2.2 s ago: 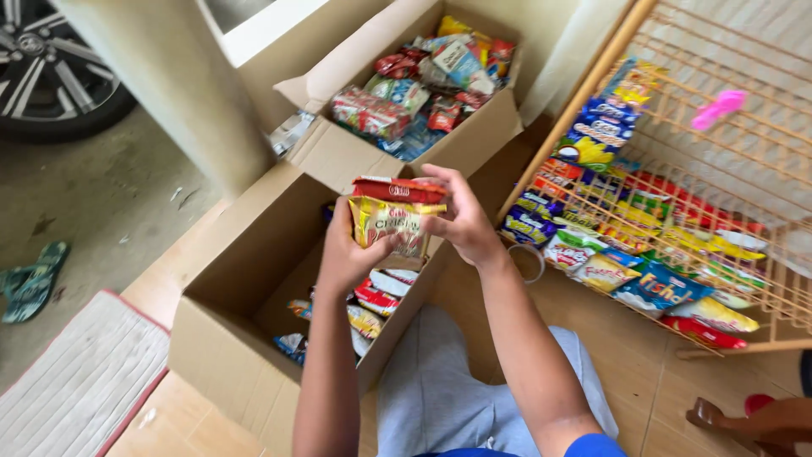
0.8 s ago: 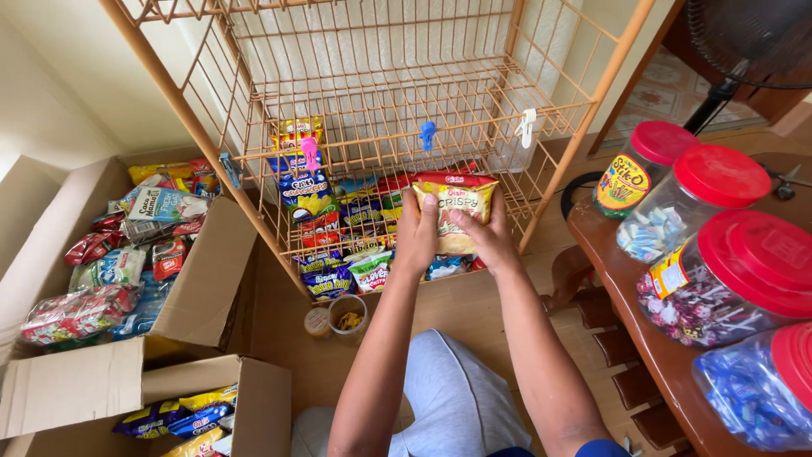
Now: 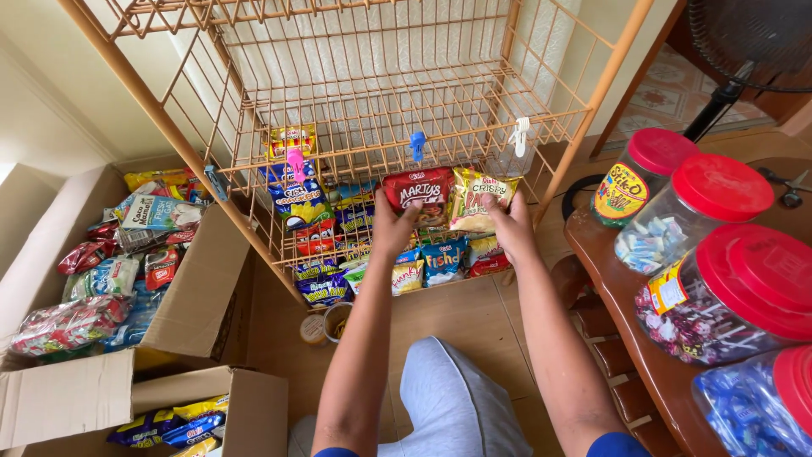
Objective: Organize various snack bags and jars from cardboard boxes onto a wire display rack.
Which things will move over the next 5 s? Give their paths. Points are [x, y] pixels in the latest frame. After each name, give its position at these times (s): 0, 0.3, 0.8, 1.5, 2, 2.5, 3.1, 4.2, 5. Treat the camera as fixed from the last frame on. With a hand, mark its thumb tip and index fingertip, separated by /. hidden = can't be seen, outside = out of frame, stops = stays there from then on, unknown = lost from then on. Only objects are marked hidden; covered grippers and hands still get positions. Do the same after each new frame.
yellow Crispy snack bag: [481, 201] [464, 205] [423, 203] [305, 214] [295, 221] [288, 220] [282, 217] [295, 240] [295, 240]
red Marty's snack bag: [417, 194] [360, 201] [395, 182] [297, 194] [288, 203] [286, 199] [282, 196] [295, 197] [295, 197]
left hand: [419, 201]/[398, 188] [355, 211]/[338, 196] [386, 202]/[384, 188] [299, 220]/[268, 203] [296, 240]/[256, 223] [290, 236]/[269, 224] [283, 239]/[267, 224] [222, 312]/[209, 295] outside
right hand: [485, 196]/[489, 189] [468, 198]/[473, 190] [428, 196]/[451, 174] [312, 228]/[324, 199] [304, 237]/[320, 201] [295, 234]/[312, 205] [291, 232]/[311, 207] [239, 315]/[234, 281] outside

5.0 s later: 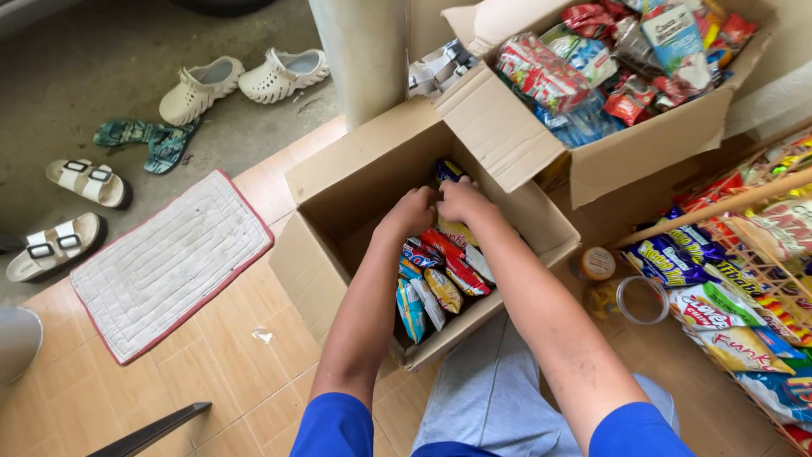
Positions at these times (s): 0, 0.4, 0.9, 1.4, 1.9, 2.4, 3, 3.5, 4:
blue and orange Chiez chips bag: [409, 267] [409, 267] [403, 255] [417, 239] [466, 181] [654, 177] outside outside outside
left hand: [436, 206]/[435, 193] [406, 214]/[409, 207] [396, 231]/[394, 220] [410, 222]/[413, 201] [457, 165]/[448, 154] [624, 151]/[620, 141] [779, 194]/[811, 165] [758, 217]/[790, 188] [762, 222]/[774, 184]
right hand: [439, 206]/[444, 188] [439, 203]/[447, 185] [405, 267]/[403, 243] [430, 215]/[425, 208] [501, 171]/[501, 160] [664, 193]/[686, 168] outside outside [801, 229]/outside

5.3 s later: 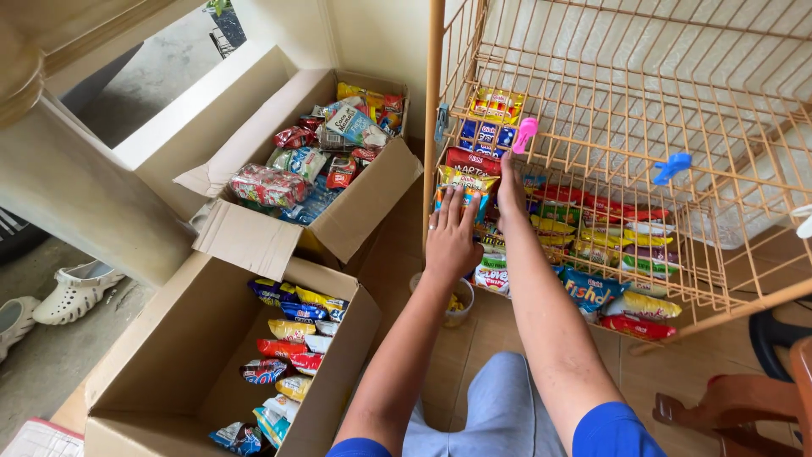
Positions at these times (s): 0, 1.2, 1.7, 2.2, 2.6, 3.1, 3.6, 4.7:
blue and orange Chiez chips bag: [462, 203] [461, 203] [458, 204] [458, 204] [456, 227] stops
turquoise Oishi snack bag: [272, 427] [272, 427] [272, 427] [272, 427] [272, 427] [272, 427] [272, 427] outside
left hand: [470, 241]/[475, 194] [489, 241]/[479, 185] [487, 238]/[480, 179] [479, 239]/[481, 182] [466, 281]/[454, 219] [303, 375]/[302, 353] outside/[228, 442] [238, 445]/[238, 449]
right hand: [510, 156]/[509, 161] [509, 134]/[504, 125] [513, 109]/[502, 109] [536, 140]/[523, 149] [474, 260]/[472, 245] [311, 370]/[307, 365] [198, 443]/[199, 436] outside

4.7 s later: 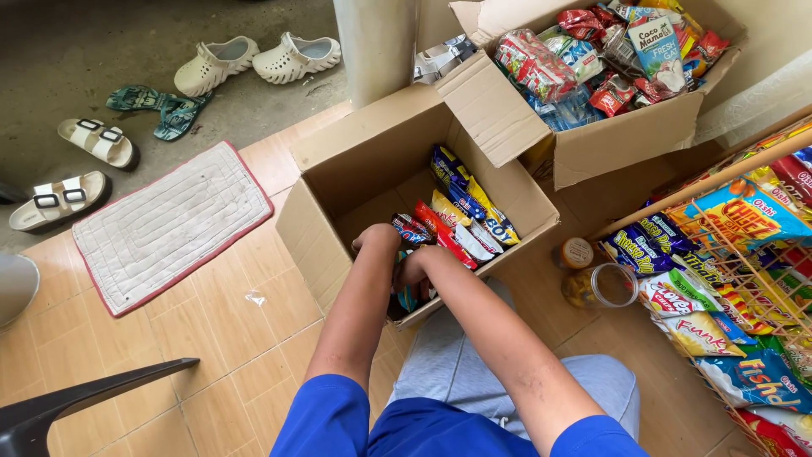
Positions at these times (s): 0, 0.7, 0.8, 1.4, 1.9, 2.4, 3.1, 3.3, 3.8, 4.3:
blue Boy Bawang snack bag: hidden [390, 247] [389, 237] [394, 204] [421, 198] [422, 200] [426, 200] [448, 200] [588, 231] [590, 312]
turquoise Oishi snack bag: [406, 292] [407, 266] [406, 237] [410, 175] [434, 162] [428, 158] [435, 162] [458, 163] [607, 187] [629, 306]
left hand: [393, 249]/[387, 252] [392, 224]/[379, 219] [386, 209]/[376, 205] [381, 173]/[384, 170] [387, 155]/[395, 155] [418, 175]/[404, 159] [422, 179]/[415, 166] [444, 185]/[436, 168] [593, 218]/[580, 189] [599, 296]/[592, 294]
right hand: [392, 293]/[391, 286] [405, 258]/[407, 242] [406, 236]/[410, 220] [408, 193]/[417, 174] [417, 193]/[450, 163] [425, 184]/[440, 169] [427, 188]/[449, 172] [452, 194]/[475, 176] [602, 236]/[636, 198] [638, 315]/[644, 316]

